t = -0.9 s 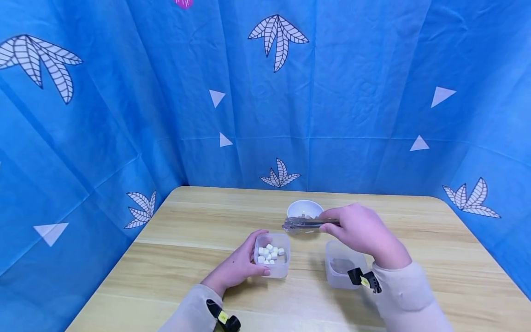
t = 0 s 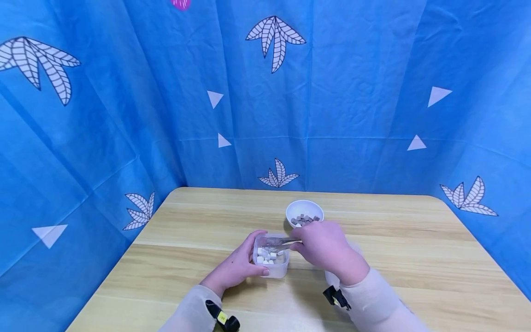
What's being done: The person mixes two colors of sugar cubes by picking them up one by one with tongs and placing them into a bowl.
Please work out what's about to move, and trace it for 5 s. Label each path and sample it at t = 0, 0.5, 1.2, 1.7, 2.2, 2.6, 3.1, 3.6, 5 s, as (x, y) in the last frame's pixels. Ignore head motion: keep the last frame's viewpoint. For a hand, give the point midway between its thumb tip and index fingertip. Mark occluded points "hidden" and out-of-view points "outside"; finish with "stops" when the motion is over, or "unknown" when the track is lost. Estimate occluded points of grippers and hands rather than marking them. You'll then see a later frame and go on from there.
metal tongs: (282, 243) (282, 243) (283, 235) (304, 217) (319, 214) (311, 216) (297, 227) (287, 241) (282, 243)
white sugar cube: hidden (264, 244) (266, 239) (287, 218) (300, 225) (300, 225) hidden hidden hidden
right hand: (288, 247) (288, 247) (292, 236) (315, 219) (328, 217) (322, 218) (307, 230) (295, 243) (289, 244)

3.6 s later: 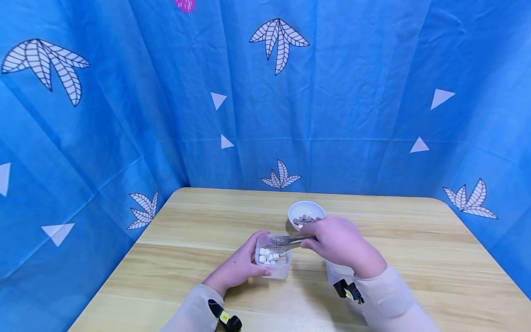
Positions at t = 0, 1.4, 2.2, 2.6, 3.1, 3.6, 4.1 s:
metal tongs: (289, 242) (284, 244) (288, 237) (288, 238) (301, 224) (325, 213) (322, 215)
white sugar cube: hidden (265, 246) (268, 238) (270, 238) (283, 226) (308, 212) (305, 219)
right hand: (297, 243) (291, 244) (300, 238) (301, 239) (312, 227) (336, 217) (333, 219)

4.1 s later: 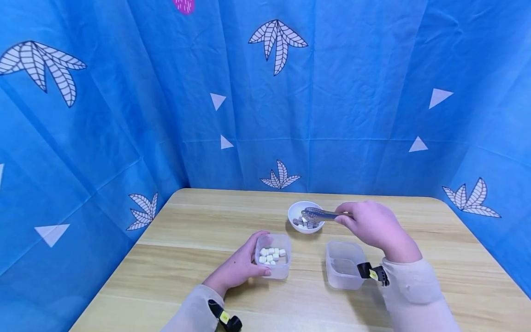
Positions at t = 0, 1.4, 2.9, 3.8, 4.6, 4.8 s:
metal tongs: (322, 215) (280, 248) (300, 224) (329, 212) (298, 236) (290, 246)
white sugar cube: hidden hidden (281, 226) (313, 214) (311, 218) (310, 219)
right hand: (333, 219) (288, 252) (311, 228) (341, 215) (308, 236) (297, 244)

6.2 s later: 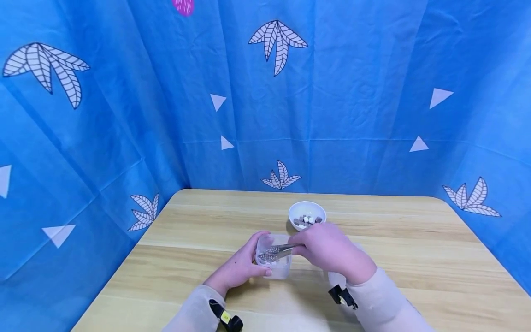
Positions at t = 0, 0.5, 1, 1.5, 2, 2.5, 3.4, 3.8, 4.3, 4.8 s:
metal tongs: (279, 252) (286, 238) (308, 217) (323, 215) (327, 214) (306, 228) (284, 254) stops
white sugar cube: (261, 258) (267, 240) (289, 217) (306, 217) stops
right hand: (288, 252) (297, 238) (322, 219) (335, 218) (338, 217) (318, 230) (291, 255) stops

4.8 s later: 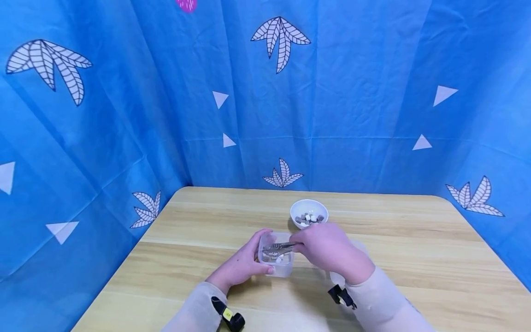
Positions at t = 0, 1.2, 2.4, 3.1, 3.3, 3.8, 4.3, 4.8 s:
metal tongs: (281, 249) (288, 241) (308, 211) (320, 205) (320, 204) (297, 232) (290, 249) (283, 253)
white sugar cube: hidden hidden (292, 211) (308, 221) stops
right hand: (290, 251) (295, 243) (317, 217) (330, 209) (330, 209) (307, 232) (298, 247) (290, 256)

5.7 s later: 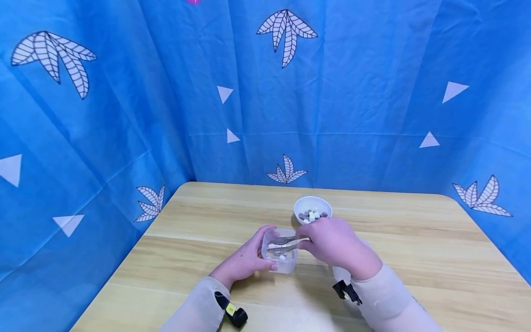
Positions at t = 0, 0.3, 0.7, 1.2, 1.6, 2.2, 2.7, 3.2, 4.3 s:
metal tongs: (287, 245) (287, 250) (286, 245) (286, 247) (291, 236) (318, 211) (339, 208) (324, 212) (286, 250)
white sugar cube: hidden hidden hidden (271, 250) (273, 238) (301, 211) hidden hidden hidden
right hand: (294, 246) (293, 255) (293, 248) (292, 250) (299, 238) (331, 213) (350, 211) (337, 215) (294, 254)

